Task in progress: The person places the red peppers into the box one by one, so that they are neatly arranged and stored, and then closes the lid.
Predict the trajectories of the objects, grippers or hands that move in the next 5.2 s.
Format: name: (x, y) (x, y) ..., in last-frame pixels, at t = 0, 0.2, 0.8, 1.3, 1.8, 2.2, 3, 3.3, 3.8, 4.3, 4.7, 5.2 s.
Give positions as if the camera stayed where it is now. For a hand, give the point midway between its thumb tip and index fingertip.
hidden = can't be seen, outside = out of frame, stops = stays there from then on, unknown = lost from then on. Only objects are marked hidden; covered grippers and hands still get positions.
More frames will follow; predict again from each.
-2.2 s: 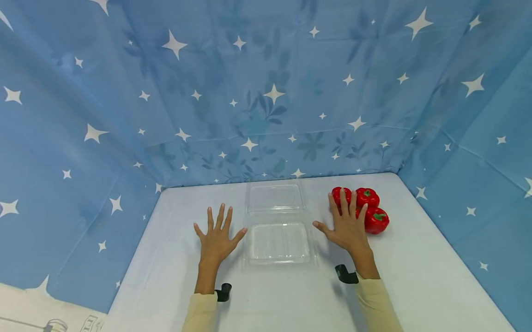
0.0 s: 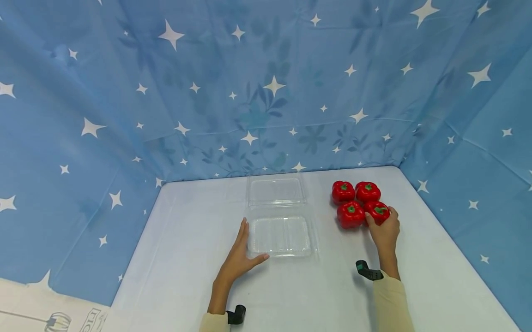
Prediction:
red bell pepper: (377, 213) (379, 213) (383, 214) (392, 214) (395, 212) (389, 204) (329, 197) (307, 206) (289, 215) (278, 223) (272, 223) (273, 223)
right hand: (386, 212) (388, 212) (396, 214) (407, 213) (408, 210) (398, 202) (334, 196) (310, 206) (292, 215) (279, 225) (272, 224) (279, 223)

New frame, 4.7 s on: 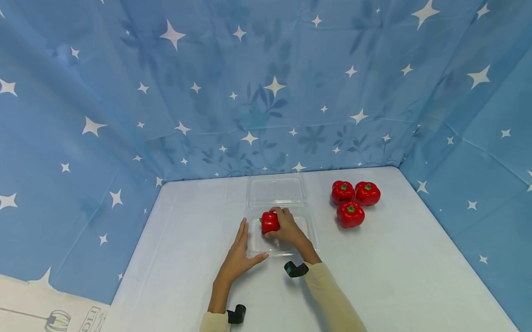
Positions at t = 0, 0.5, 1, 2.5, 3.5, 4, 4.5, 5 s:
right hand: (272, 224) (279, 222) (273, 221) (268, 220) (275, 215) (303, 196) (346, 193) (360, 206)

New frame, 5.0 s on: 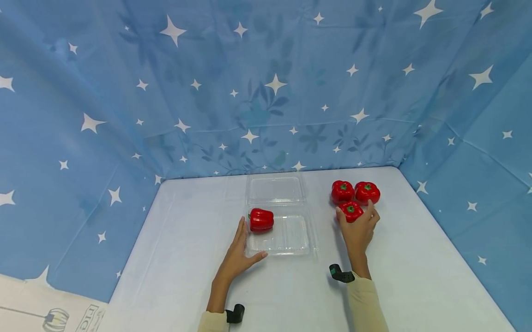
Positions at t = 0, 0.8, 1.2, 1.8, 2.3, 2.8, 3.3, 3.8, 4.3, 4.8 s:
red bell pepper: (351, 213) (349, 214) (347, 215) (344, 215) (340, 212) (338, 209) (331, 207) (322, 204) (306, 205) (295, 213)
right hand: (360, 206) (355, 213) (352, 214) (349, 215) (344, 211) (345, 207) (341, 205) (330, 203) (311, 206) (297, 214)

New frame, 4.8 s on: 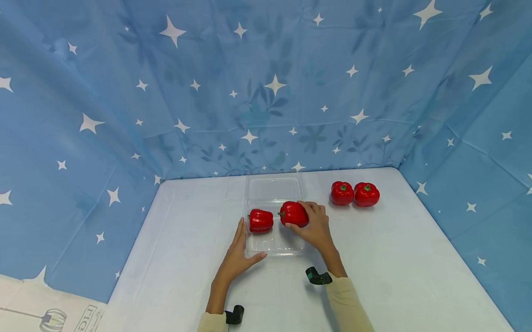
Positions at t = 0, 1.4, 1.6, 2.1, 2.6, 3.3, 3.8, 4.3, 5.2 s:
right hand: (297, 214) (294, 217) (295, 218) (295, 219) (294, 219) (295, 218) (297, 216) (328, 206) (368, 201)

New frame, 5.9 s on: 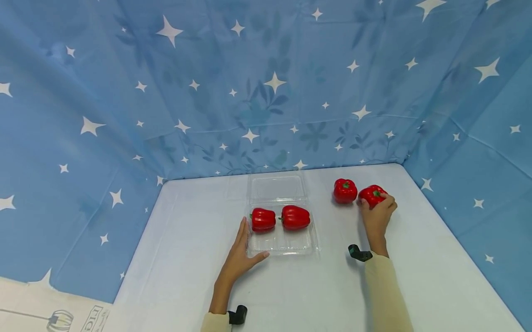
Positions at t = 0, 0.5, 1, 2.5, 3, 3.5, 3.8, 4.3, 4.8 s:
red bell pepper: (373, 196) (375, 198) (375, 196) (353, 198) (323, 203) (289, 220) (280, 227) (271, 233) (266, 238)
right hand: (379, 197) (387, 197) (384, 195) (362, 190) (332, 200) (294, 219) (282, 227) (272, 234) (266, 238)

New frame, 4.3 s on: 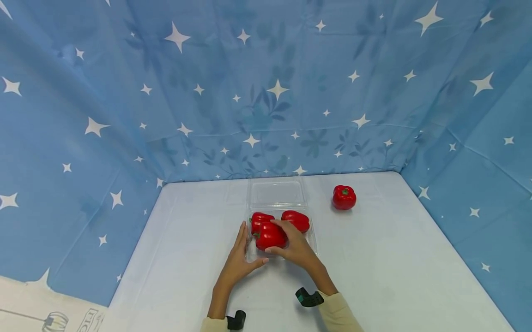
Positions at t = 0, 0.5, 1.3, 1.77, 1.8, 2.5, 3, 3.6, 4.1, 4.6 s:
right hand: (273, 238) (266, 242) (266, 241) (266, 241) (266, 241) (266, 241) (268, 241) (270, 240) (298, 218) (344, 202)

